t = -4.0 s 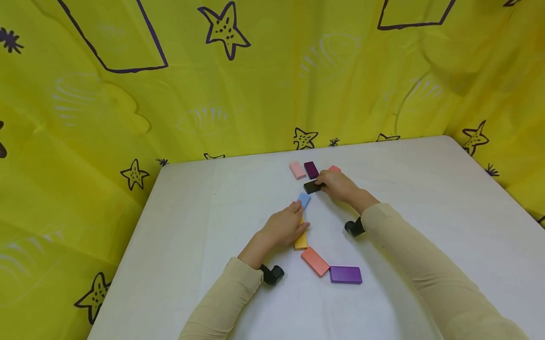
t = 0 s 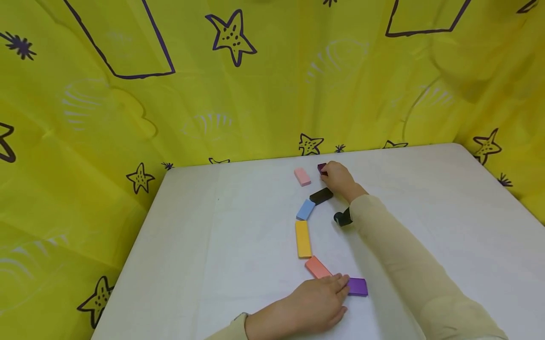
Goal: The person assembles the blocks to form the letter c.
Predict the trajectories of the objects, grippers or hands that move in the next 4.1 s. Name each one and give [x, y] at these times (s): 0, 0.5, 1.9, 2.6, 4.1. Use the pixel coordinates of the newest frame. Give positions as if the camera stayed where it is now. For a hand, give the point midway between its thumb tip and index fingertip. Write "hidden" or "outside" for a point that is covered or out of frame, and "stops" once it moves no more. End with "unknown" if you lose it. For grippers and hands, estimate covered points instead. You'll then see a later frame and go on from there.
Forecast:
dark plum rectangular block: [323, 169] [328, 164] [356, 172] [361, 185] [362, 199]
right hand: [325, 176] [333, 172] [363, 179] [369, 190] [370, 205]

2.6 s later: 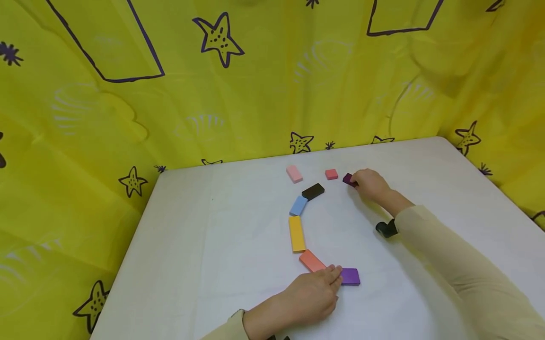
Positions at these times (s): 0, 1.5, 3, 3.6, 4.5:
dark plum rectangular block: [350, 179] [351, 193] [355, 220] [359, 231] [360, 251]
right hand: [358, 185] [359, 198] [367, 227] [370, 239] [372, 260]

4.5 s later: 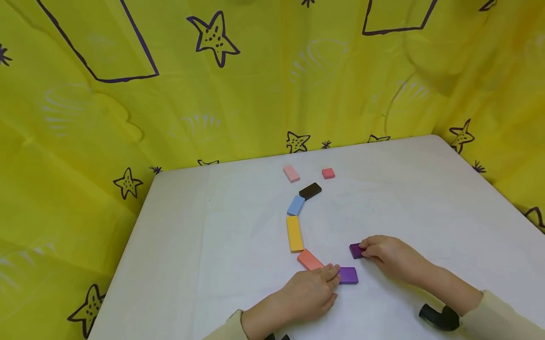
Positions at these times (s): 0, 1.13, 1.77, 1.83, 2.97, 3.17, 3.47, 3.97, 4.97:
dark plum rectangular block: [358, 250] [361, 262] [362, 266] [362, 267] [363, 268] [363, 268] [362, 269] [363, 268] [368, 265]
right hand: [370, 259] [374, 270] [376, 274] [376, 275] [377, 274] [377, 275] [377, 275] [372, 277] [348, 233]

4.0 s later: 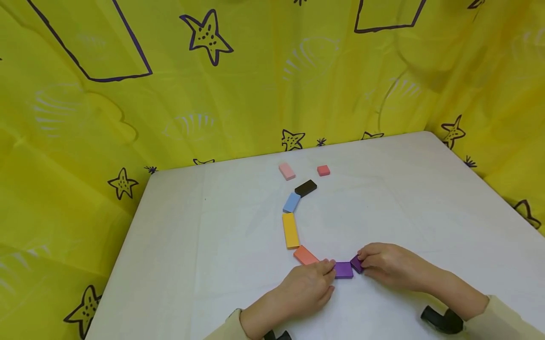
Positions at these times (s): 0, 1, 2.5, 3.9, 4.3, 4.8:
light pink rectangular block: [287, 171] [287, 171] [287, 171] [301, 163] [311, 158] [328, 159]
left hand: [340, 281] [325, 251] [311, 199] stops
right hand: [366, 272] [343, 229] [300, 173] [309, 170] [319, 165] [336, 164]

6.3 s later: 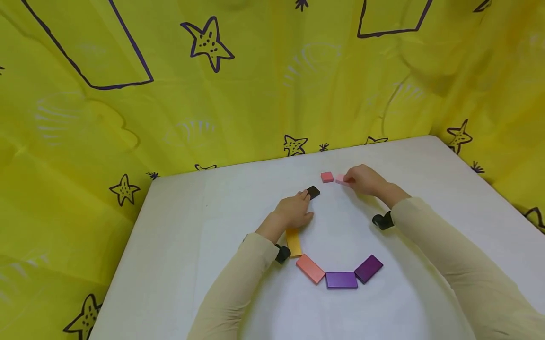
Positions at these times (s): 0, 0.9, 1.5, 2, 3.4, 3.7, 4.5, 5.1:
light pink rectangular block: [341, 179] [335, 187] [325, 188] [324, 188] [324, 188] [324, 189] [329, 188] [329, 188]
right hand: [350, 184] [340, 191] [333, 192] [331, 192] [331, 193] [329, 191] [331, 176] [329, 176]

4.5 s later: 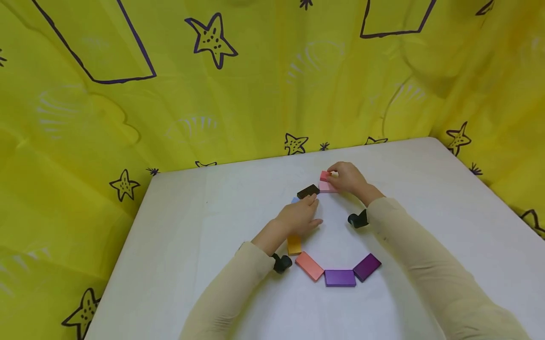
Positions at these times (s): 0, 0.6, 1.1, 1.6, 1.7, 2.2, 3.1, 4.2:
small coral pink square block: [325, 176] [325, 176] [325, 176] [326, 177] [329, 176] [344, 177] [360, 191] [364, 210]
left hand: [325, 211] [350, 254] unknown
right hand: [332, 175] [329, 176] [329, 176] [330, 177] [333, 177] [348, 178] [364, 192] [369, 212]

